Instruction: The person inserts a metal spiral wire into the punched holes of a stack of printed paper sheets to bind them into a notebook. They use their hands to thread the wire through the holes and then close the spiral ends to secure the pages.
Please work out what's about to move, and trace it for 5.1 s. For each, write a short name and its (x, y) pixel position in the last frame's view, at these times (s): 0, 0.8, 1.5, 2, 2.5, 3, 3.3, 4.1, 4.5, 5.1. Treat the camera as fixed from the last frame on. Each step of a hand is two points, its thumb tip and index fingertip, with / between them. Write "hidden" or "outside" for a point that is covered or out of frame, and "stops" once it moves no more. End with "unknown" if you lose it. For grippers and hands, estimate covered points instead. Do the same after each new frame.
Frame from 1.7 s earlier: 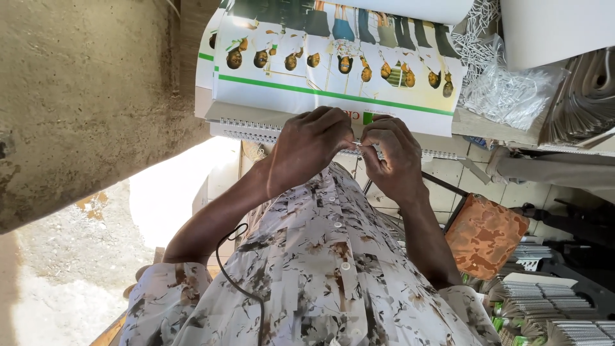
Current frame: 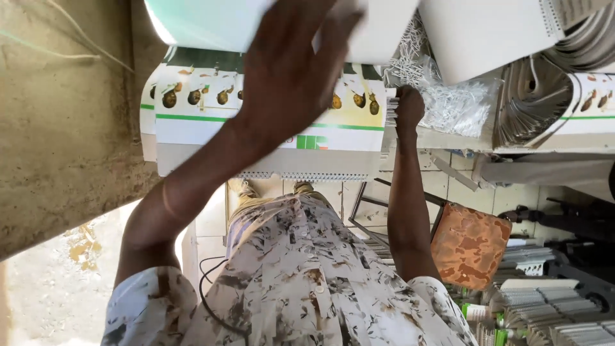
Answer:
spiral-bound printed calendar: (271, 120) (285, 108) (290, 108) (285, 111) (283, 106) (274, 104) (273, 103) (264, 102) (261, 97) (271, 41)
white wire hanger hook: hidden (433, 63) (295, 164) (274, 166) (262, 163) (283, 162) (282, 161) (288, 158) (284, 150) hidden
right hand: (402, 95)/(399, 97) (428, 80)/(429, 72) (310, 165)/(309, 167) (293, 164)/(290, 167) (271, 160)/(270, 159) (284, 154)/(283, 156) (286, 155)/(282, 157) (287, 153)/(287, 150) (307, 149)/(314, 142) (402, 93)/(407, 94)

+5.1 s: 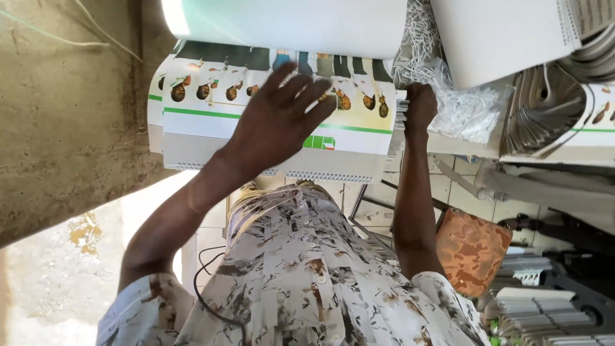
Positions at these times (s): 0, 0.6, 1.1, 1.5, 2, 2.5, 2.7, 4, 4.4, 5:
spiral-bound printed calendar: (279, 113) (271, 111) (265, 104) (263, 108) (263, 106) (263, 106) (263, 107) (269, 104) (266, 87) (259, 52)
white wire hanger hook: hidden (398, 95) (300, 164) (279, 167) (282, 164) (286, 167) (289, 167) (281, 157) hidden hidden
left hand: (313, 101)/(323, 101) (256, 162)/(258, 160) (254, 152)/(252, 163) (253, 152)/(251, 162) (263, 153)/(261, 157) (268, 161)/(276, 166) (274, 159)/(280, 165) (259, 148)/(269, 147) unknown
right hand: (411, 95)/(416, 96) (401, 95)/(401, 89) (314, 165)/(315, 168) (291, 169)/(294, 173) (283, 167)/(293, 158) (286, 163)/(290, 161) (287, 161)/(290, 163) (310, 154)/(314, 160) (416, 94)/(413, 92) (439, 62)/(431, 71)

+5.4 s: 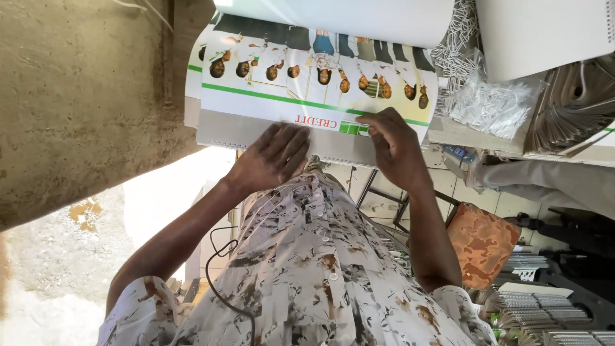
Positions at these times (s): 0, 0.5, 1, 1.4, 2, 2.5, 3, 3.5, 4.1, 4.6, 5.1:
spiral-bound printed calendar: (317, 91) (318, 92) (320, 93) (320, 94) (322, 91) (320, 90) (318, 91) (319, 90) (316, 85) (320, 62) (327, 24)
white wire hanger hook: (354, 125) (339, 147) (339, 156) (318, 155) (333, 156) (332, 152) (337, 148) (338, 151) (328, 138) hidden hidden
left hand: (305, 155)/(306, 146) (306, 143)/(305, 148) (305, 145)/(303, 149) (296, 140)/(295, 147) (324, 146)/(323, 153) (323, 143)/(325, 147) (336, 144)/(330, 144) (340, 153)/(325, 145) (313, 136)/(318, 129) unknown
right hand: (379, 128)/(359, 116) (360, 148)/(355, 150) (354, 160)/(355, 162) (330, 159)/(330, 161) (333, 146)/(336, 149) (335, 145)/(334, 151) (335, 146)/(338, 141) (334, 150)/(338, 148) (337, 143)/(346, 134) (455, 70)/(453, 55) (466, 30)/(467, 29)

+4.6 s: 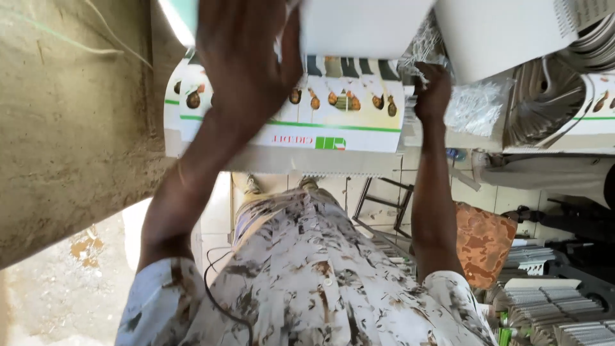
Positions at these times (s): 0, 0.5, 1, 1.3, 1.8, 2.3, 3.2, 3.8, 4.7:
spiral-bound printed calendar: (274, 83) (271, 53) stops
white wire hanger hook: hidden hidden hidden hidden (414, 87) (324, 145) (288, 172) (305, 173) (308, 164)
right hand: (420, 76)/(416, 62) (424, 39)/(424, 37) (415, 83)/(412, 80) (410, 80)/(409, 81) (425, 74)/(422, 72) (333, 139)/(327, 142) (306, 173)/(300, 175) (310, 164)/(309, 167) (314, 155)/(313, 167)

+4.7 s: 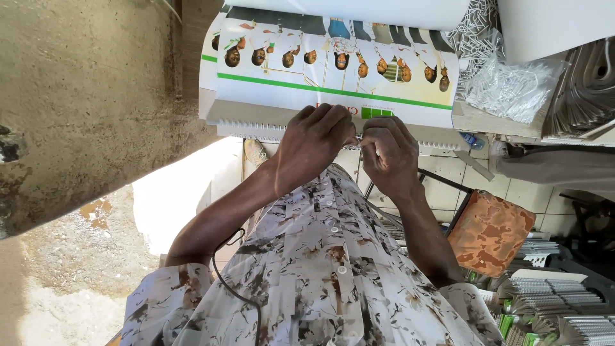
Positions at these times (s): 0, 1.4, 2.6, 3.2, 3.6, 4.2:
spiral-bound printed calendar: (334, 77) outside (346, 5) stops
spiral-bound printed calendar: hidden (348, 80) (339, 75) (331, 78) stops
white wire hanger hook: hidden hidden (358, 134) (356, 144) (340, 143) (334, 139)
left hand: (348, 124)/(344, 132) (376, 44)/(386, 57) (309, 125)/(311, 131) (320, 135)/(319, 138) (303, 125)/(307, 131) (317, 123)/(316, 131)
right hand: (364, 130)/(363, 142) (448, 69)/(443, 65) (380, 136)/(376, 137) (375, 149)/(374, 152) (357, 147)/(354, 150) (341, 147)/(352, 137)

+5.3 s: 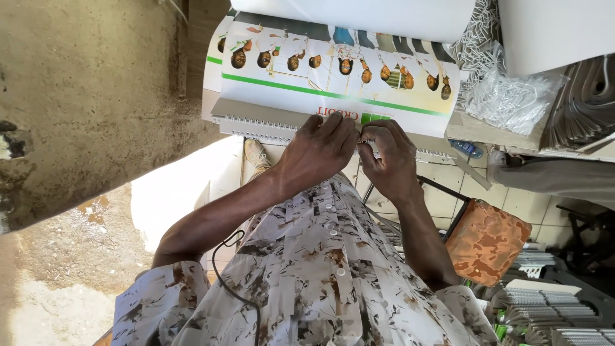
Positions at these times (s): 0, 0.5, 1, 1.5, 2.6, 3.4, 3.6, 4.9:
spiral-bound printed calendar: (336, 83) (339, 82) (341, 82) (346, 85) (363, 25) stops
left hand: (339, 130)/(347, 135) (356, 143)/(350, 142) (353, 141)/(356, 140) (351, 140)/(355, 145) (542, 238)/(605, 282) (446, 296)/(514, 301) (410, 302)/(457, 288) (327, 142)/(326, 144)
right hand: (357, 139)/(362, 139) (357, 138)/(360, 144) (359, 139)/(363, 147) (370, 140)/(368, 144) (458, 72)/(456, 78) (484, 55)/(482, 52) (528, 50)/(524, 42) (393, 148)/(387, 150)

